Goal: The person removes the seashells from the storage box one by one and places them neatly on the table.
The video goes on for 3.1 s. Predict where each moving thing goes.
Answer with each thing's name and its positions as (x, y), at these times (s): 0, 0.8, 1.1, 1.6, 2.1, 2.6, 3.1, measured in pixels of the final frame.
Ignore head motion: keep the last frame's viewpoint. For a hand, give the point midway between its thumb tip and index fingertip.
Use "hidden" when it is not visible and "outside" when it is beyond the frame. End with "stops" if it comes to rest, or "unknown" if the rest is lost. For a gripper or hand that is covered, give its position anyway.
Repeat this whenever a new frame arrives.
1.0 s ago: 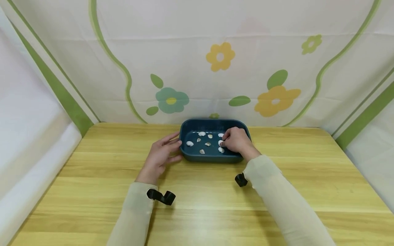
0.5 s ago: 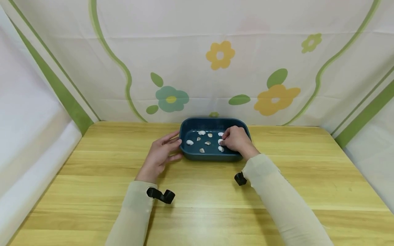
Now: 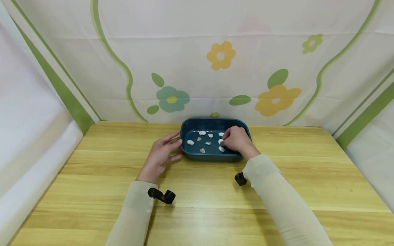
round white seashell: (220, 141) (220, 141) (220, 142) (220, 142) (220, 142) (219, 141) (218, 127)
right hand: (222, 142) (222, 142) (222, 143) (222, 142) (221, 142) (220, 141) (219, 128)

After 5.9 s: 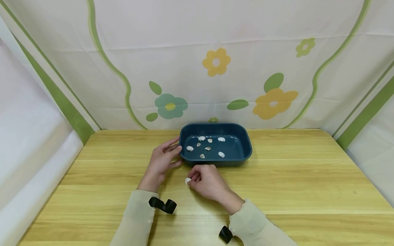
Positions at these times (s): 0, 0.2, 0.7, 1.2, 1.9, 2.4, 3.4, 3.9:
right hand: (188, 183) (188, 183) (188, 183) (197, 174) (219, 158) (223, 152) (221, 155) (222, 156)

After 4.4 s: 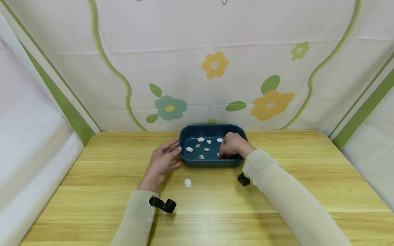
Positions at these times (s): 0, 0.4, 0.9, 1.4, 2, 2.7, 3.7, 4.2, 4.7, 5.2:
oval white seashell: hidden (218, 155) (218, 154) (217, 152) (215, 152) (221, 178) (221, 182) stops

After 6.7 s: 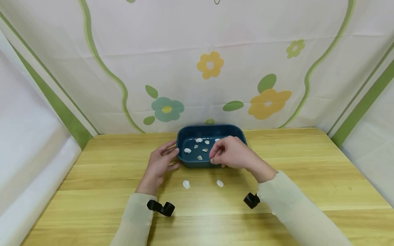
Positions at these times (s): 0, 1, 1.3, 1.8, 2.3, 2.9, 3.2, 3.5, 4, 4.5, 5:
right hand: (212, 162) (198, 157) (196, 157) (197, 157) (199, 159) (200, 158) (200, 159) (200, 159) (200, 159) (199, 157) (198, 156)

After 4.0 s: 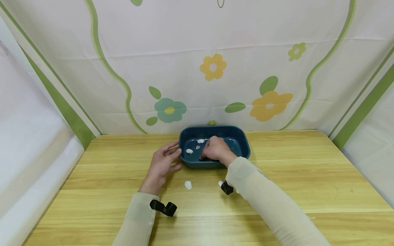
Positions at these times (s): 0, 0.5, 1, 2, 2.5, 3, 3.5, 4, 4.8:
small beige seashell: hidden (201, 159) (201, 157) (203, 145) (213, 156) (221, 168) (232, 176) (243, 181) (244, 182)
right hand: (202, 160) (201, 158) (200, 156) (202, 145) (213, 156) (221, 169) (232, 177) (243, 181) (246, 183)

